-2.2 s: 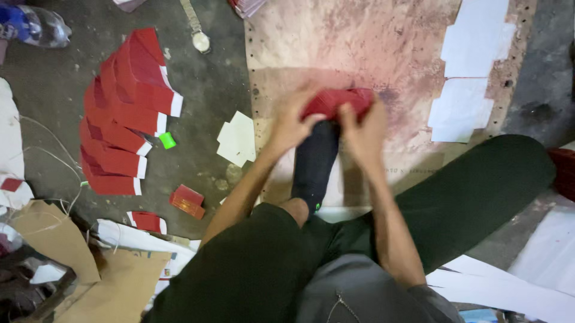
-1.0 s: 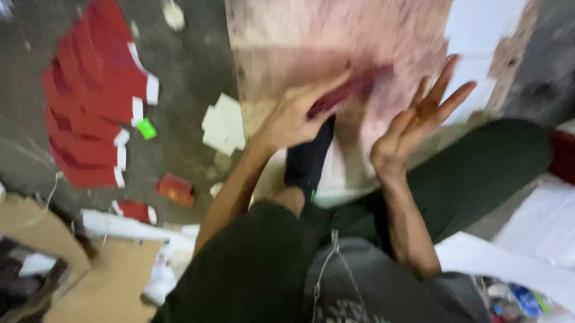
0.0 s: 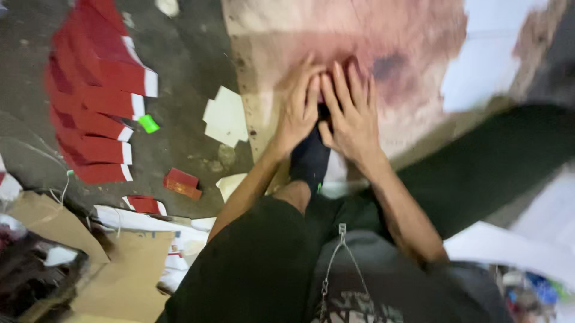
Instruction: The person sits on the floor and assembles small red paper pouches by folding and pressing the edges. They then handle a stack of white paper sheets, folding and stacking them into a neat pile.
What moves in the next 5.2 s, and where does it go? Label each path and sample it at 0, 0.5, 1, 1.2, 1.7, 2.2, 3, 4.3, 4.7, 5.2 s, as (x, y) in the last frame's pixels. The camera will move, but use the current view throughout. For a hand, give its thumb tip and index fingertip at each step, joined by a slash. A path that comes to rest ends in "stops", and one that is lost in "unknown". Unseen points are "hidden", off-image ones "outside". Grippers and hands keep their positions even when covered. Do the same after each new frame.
stack of red paper blanks: (334, 85) (329, 86) (352, 109) (347, 92) (323, 67) (322, 66) (246, 142) (153, 231) (165, 210) (158, 211)
left hand: (315, 88)/(319, 75) (320, 85)/(317, 70) (352, 118)/(345, 96) (347, 111)/(338, 88) (329, 70)/(320, 61) (316, 68)/(307, 57) (267, 134)/(273, 121) (167, 226)/(169, 214) (177, 206)/(176, 202) (173, 208)/(173, 202)
right hand: (327, 123)/(335, 82) (344, 113)/(347, 68) (436, 62)/(384, 87) (423, 34)/(379, 67) outside (287, 117)/(323, 60) (265, 128)/(276, 79) (315, 89)/(338, 60) (309, 106)/(326, 79) (266, 119)/(269, 99)

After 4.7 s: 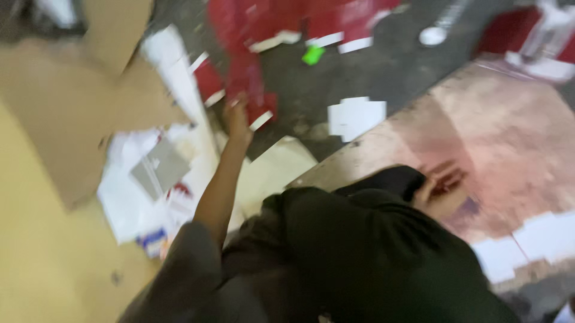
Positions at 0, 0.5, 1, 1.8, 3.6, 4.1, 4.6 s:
stack of red paper blanks: (248, 88) (240, 80) (238, 101) (256, 83) (269, 79) stops
small red pouch with gold print: (270, 106) (270, 106) (266, 108) (434, 154) hidden hidden hidden
left hand: (241, 92)/(243, 89) (234, 88)/(237, 83) (230, 110)/(228, 102) (258, 89)/(239, 90) outside outside (570, 209)/outside
right hand: (432, 171)/(457, 172) (429, 152)/(453, 148) (274, 116)/(267, 93) (422, 167)/(448, 162) unknown

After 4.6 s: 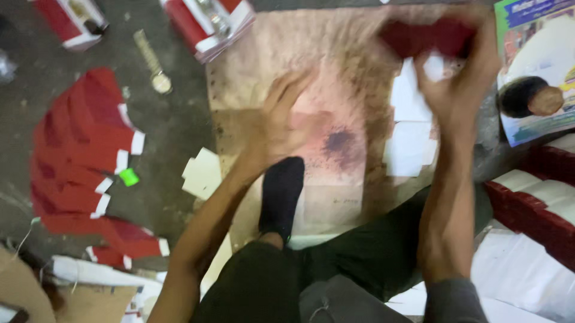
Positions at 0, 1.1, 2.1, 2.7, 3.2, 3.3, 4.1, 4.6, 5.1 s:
stack of red paper blanks: (427, 38) (330, 162) (309, 139) (324, 134) (304, 129) (310, 127) (301, 132) (320, 136) (306, 111)
left hand: (320, 119)/(309, 79) (317, 157)/(322, 138) (307, 154)/(312, 141) (309, 153)/(317, 126) (305, 150)/(302, 113) (310, 156)/(297, 114) (295, 133)/(294, 119) (312, 149)/(309, 133) (297, 129)/(296, 117)
right hand: (398, 67)/(420, 47) (327, 164)/(339, 153) (334, 138)/(339, 129) (367, 134)/(370, 126) (301, 162)/(324, 117) (320, 153)/(331, 113) (307, 157)/(323, 118) (334, 143)/(330, 134) (331, 162)/(328, 132)

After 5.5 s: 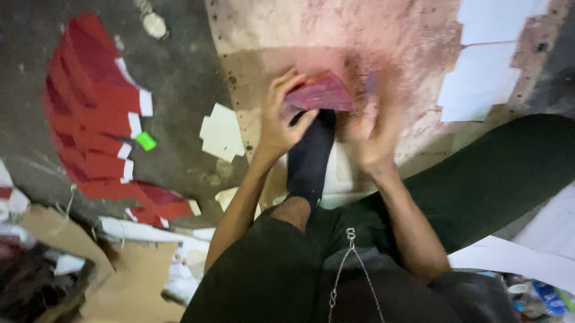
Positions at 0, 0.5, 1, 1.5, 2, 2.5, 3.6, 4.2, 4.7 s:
stack of red paper blanks: (321, 93) (352, 105) outside outside stops
left hand: (319, 103)/(309, 68) (335, 111)/(339, 83) (383, 130)/(400, 107) (373, 125)/(384, 114) (479, 227)/(485, 218) (437, 191)/(453, 183) (433, 176)/(446, 164) (439, 179)/(430, 174) (433, 170)/(447, 159)
right hand: (334, 116)/(365, 59) (357, 114)/(367, 88) (552, 215)/(553, 213) (568, 211)/(568, 212) outside/(543, 210) outside/(523, 179) (574, 211)/(516, 151) outside/(509, 138) (559, 176)/(483, 131)

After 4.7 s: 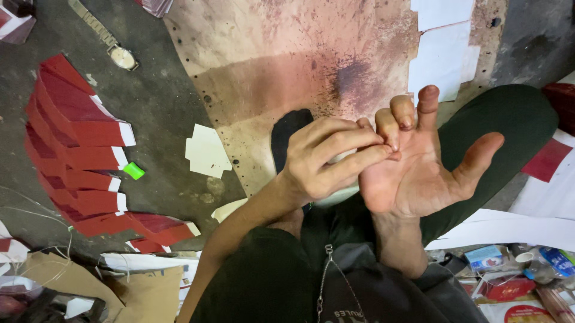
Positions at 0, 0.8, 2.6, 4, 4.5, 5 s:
stack of white sheets with red patch: hidden hidden hidden (339, 95) (341, 95) (347, 105)
left hand: (382, 158)/(388, 145) (375, 156)/(379, 147) (258, 66)/(248, 48) (327, 105)/(324, 82) (333, 107)/(332, 95) (343, 122)/(340, 110)
right hand: (506, 147)/(426, 112) (495, 143)/(413, 102) unknown

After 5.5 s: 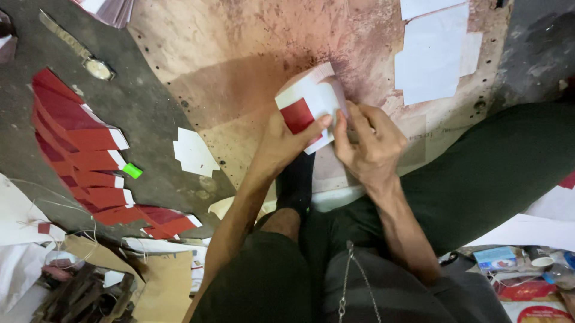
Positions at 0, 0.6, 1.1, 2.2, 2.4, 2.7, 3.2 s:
stack of white sheets with red patch: (312, 108) (340, 101) (364, 94) (395, 67) (390, 68) (389, 67) (384, 59)
left hand: (322, 120)/(315, 105) (330, 117)/(324, 107) (344, 113)/(340, 91) (368, 105)/(374, 70) (353, 120)/(375, 96) (351, 120)/(368, 103) (345, 123)/(361, 109)
right hand: (347, 112)/(352, 103) (352, 110)/(361, 103) (371, 105)/(384, 95) (384, 84)/(437, 58) (387, 86)/(439, 56) (385, 81)/(431, 37) (379, 93)/(433, 51)

